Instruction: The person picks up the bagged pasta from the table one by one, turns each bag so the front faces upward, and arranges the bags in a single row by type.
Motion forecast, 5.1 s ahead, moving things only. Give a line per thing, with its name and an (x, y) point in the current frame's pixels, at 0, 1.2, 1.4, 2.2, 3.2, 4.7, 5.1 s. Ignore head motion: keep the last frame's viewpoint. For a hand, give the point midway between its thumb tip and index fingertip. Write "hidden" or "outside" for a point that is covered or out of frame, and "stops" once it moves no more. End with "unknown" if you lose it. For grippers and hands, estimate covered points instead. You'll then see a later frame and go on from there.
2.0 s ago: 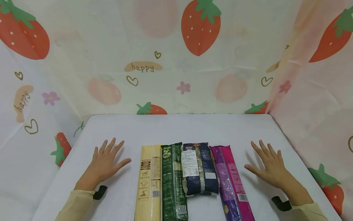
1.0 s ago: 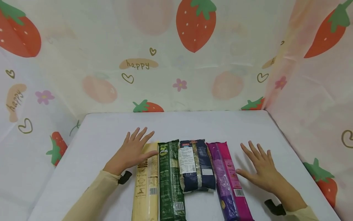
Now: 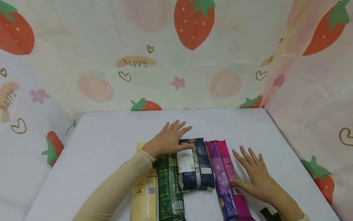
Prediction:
purple spaghetti bag: (226, 177) (226, 177) (226, 177) (226, 177) (227, 175) (217, 156) (217, 155)
left hand: (190, 135) (211, 140) (212, 142) (211, 147) (210, 143) (199, 124) (200, 123)
right hand: (225, 162) (222, 177) (221, 179) (223, 189) (220, 191) (218, 172) (218, 167)

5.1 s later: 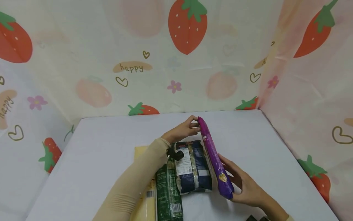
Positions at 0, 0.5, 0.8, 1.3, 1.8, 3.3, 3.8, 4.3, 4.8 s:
purple spaghetti bag: (213, 156) (215, 155) (214, 155) (213, 152) (214, 150) (217, 144) (222, 140) (227, 138) (228, 139)
left hand: (197, 125) (198, 122) (197, 121) (195, 121) (194, 121) (197, 117) (201, 117) (209, 119) (212, 122)
right hand: (215, 169) (218, 164) (218, 162) (220, 161) (222, 160) (223, 157) (226, 152) (230, 150) (234, 149)

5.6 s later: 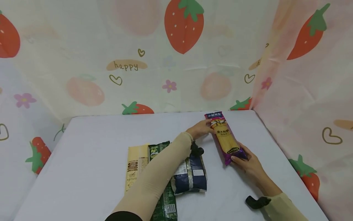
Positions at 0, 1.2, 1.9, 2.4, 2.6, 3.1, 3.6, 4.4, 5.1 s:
dark blue Agnesi pasta bag: (189, 167) (189, 167) (189, 167) (189, 167) (189, 167) (189, 167) (187, 166) (188, 164) (188, 155)
left hand: (210, 125) (206, 127) (193, 128) (182, 133) (180, 136) (177, 142) (177, 143) (178, 141) (173, 128)
right hand: (228, 146) (228, 150) (212, 152) (197, 157) (195, 160) (190, 167) (186, 171) (188, 166) (190, 159)

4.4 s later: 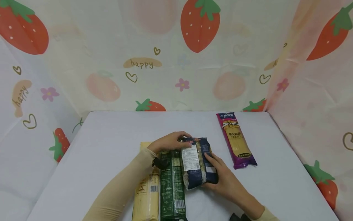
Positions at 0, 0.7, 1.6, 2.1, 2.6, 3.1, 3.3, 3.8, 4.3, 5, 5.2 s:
dark blue Agnesi pasta bag: (199, 162) (198, 153) (197, 149) (196, 147) (195, 146) (194, 145) (194, 143) (193, 140) (188, 139) (173, 138) (168, 136)
left hand: (189, 139) (185, 126) (183, 130) (185, 130) (182, 129) (179, 127) (176, 127) (173, 127) (169, 127) (157, 126) (152, 125)
right hand: (199, 164) (201, 158) (201, 154) (201, 152) (199, 152) (199, 152) (199, 150) (199, 148) (195, 146) (183, 146) (178, 144)

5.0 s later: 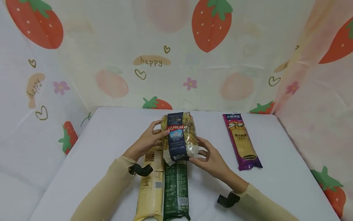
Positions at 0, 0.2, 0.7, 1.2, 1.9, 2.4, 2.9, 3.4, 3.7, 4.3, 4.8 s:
dark blue Agnesi pasta bag: (179, 136) (174, 134) (159, 129) (149, 125) (136, 122) (131, 123) stops
left hand: (163, 124) (159, 122) (146, 118) (139, 113) (128, 110) (125, 111) (124, 113) (129, 110) (139, 110) (160, 122) (170, 135)
right hand: (189, 144) (184, 142) (170, 136) (160, 130) (147, 127) (142, 128) (141, 129) (147, 129) (154, 129) (169, 139) (174, 158)

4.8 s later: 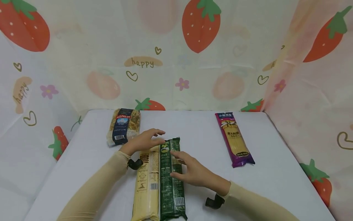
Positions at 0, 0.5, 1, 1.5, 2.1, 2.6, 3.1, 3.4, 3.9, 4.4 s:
green spaghetti bag: (172, 176) (172, 176) (172, 176) (172, 176) (172, 174) (174, 170) (176, 162) (176, 157) (178, 155) (179, 152)
left hand: (164, 135) (167, 142) (167, 144) (167, 144) (167, 144) (168, 138) (167, 127) (166, 125) (166, 128) (166, 124)
right hand: (169, 159) (168, 176) (168, 188) (167, 192) (168, 191) (172, 182) (176, 171) (178, 165) (178, 162) (182, 157)

